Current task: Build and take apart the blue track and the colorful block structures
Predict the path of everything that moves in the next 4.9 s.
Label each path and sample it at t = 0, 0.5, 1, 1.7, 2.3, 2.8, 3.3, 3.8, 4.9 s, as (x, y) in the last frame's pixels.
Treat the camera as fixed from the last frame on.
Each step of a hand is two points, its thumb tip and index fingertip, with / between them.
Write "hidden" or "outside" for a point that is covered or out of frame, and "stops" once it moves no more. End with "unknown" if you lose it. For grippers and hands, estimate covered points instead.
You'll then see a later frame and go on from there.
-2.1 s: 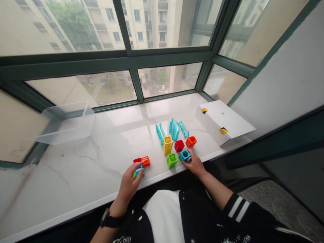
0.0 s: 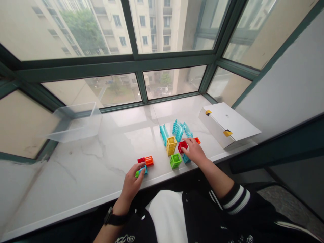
orange square block: (149, 161) (149, 161) (149, 161) (149, 161) (147, 164) (149, 164) (148, 157) (146, 162) (184, 145)
left hand: (144, 169)/(146, 164) (144, 169)/(145, 164) (143, 169)/(145, 164) (139, 170)/(138, 162) (141, 173)/(145, 167) (140, 175)/(145, 168) (145, 169)/(146, 162) (147, 173)/(144, 160) (149, 166)/(148, 156)
right hand: (183, 147)/(182, 140) (182, 146)/(181, 142) (189, 150)/(187, 148) (190, 152)/(188, 148) (147, 172)/(142, 157) (152, 167)/(148, 163) (149, 166)/(152, 154) (149, 170)/(148, 157) (181, 153)/(184, 136)

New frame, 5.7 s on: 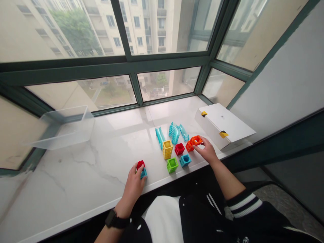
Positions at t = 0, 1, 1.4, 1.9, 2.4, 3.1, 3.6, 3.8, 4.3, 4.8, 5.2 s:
green square block: (135, 179) (135, 179) (135, 179) (135, 179) (135, 179) (134, 178) (132, 182) (126, 183) (121, 173) (135, 171) (144, 175)
left hand: (144, 176)/(143, 166) (144, 175)/(144, 166) (144, 175)/(144, 166) (144, 175)/(144, 165) (138, 177)/(136, 165) (136, 181)/(139, 168) (135, 183)/(137, 171) (129, 181)/(129, 173) (118, 174)/(118, 172) (133, 173)/(133, 170) (144, 171)/(143, 163)
right hand: (193, 145)/(197, 136) (191, 147)/(194, 138) (191, 147)/(194, 138) (191, 147)/(194, 137) (192, 148)/(199, 136) (151, 185)/(141, 181) (147, 189)/(142, 179) (147, 190)/(142, 179) (148, 187)/(142, 179) (140, 182)/(142, 159) (153, 175)/(144, 165)

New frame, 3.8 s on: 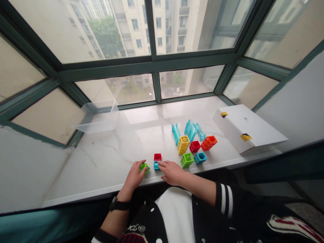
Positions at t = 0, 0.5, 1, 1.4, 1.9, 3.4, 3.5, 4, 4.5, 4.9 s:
green square block: (144, 167) (143, 157) (156, 156) (165, 159) (200, 148) (189, 155) stops
left hand: (147, 167)/(146, 161) (139, 158)/(138, 157) (153, 159)/(152, 157) (163, 158)/(161, 152) (183, 165)/(180, 153) (186, 166)/(186, 156) stops
right hand: (162, 178)/(158, 168) (162, 176)/(158, 167) (158, 168)/(162, 148) (171, 163)/(164, 152) (203, 155)/(202, 143) (195, 159)/(190, 149) stops

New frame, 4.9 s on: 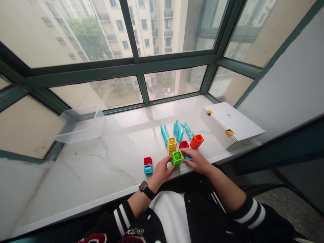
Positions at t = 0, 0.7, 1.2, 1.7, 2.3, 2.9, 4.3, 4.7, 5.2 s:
red square block: (147, 161) (148, 161) (148, 161) (142, 158) (159, 164) (191, 142) (185, 141) stops
blue square block: (148, 169) (149, 169) (147, 168) (142, 168) (145, 172) (143, 162) (153, 166) stops
left hand: (175, 167)/(175, 158) (152, 163)/(149, 155) (151, 167)/(147, 158) (140, 165)/(138, 155) (156, 172)/(151, 151) (146, 163)/(144, 151) (152, 168)/(154, 159) stops
right hand: (183, 160)/(178, 151) (183, 160)/(177, 150) (183, 160)/(178, 150) (190, 153)/(188, 142) (165, 168)/(156, 151) (191, 148)/(194, 136) (191, 146)/(182, 138) (189, 147)/(182, 138) (184, 150)/(182, 139)

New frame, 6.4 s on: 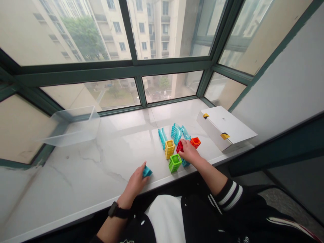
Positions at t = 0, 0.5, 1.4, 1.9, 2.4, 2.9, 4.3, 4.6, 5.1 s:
blue square block: (147, 171) (144, 166) (160, 167) (162, 163) (190, 151) (192, 156) (189, 157) stops
left hand: (147, 177)/(146, 162) (146, 170)/(143, 159) (159, 171)/(156, 159) (159, 168)/(156, 157) (160, 165)/(161, 157) (150, 167)/(151, 165) (150, 170)/(151, 169) (148, 170)/(149, 170) (146, 171)/(147, 170)
right hand: (181, 151)/(180, 141) (188, 148)/(186, 136) (158, 176)/(157, 155) (165, 168)/(163, 153) (185, 158)/(191, 141) (189, 161)/(193, 149) (186, 162)/(189, 152) (186, 164)/(190, 151) (185, 144)/(183, 137)

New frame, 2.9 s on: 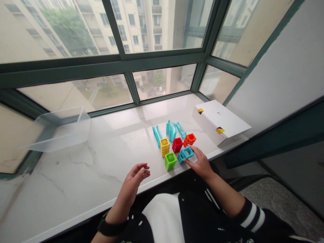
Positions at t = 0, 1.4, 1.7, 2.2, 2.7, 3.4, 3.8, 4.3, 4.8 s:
left hand: (144, 168)/(146, 166) (144, 171)/(146, 169) (143, 171)/(145, 170) (141, 172)/(143, 171) (138, 173)/(139, 172) (139, 173)/(142, 172) (140, 174)/(142, 172) (139, 174)/(141, 173) (136, 176)/(137, 174)
right hand: (185, 158)/(188, 146) (182, 160)/(185, 149) (182, 161)/(185, 148) (180, 141)/(178, 135) (177, 144)/(175, 140) (190, 138)/(189, 135) (189, 136)/(188, 132) (174, 160)/(169, 157) (173, 160)/(168, 155)

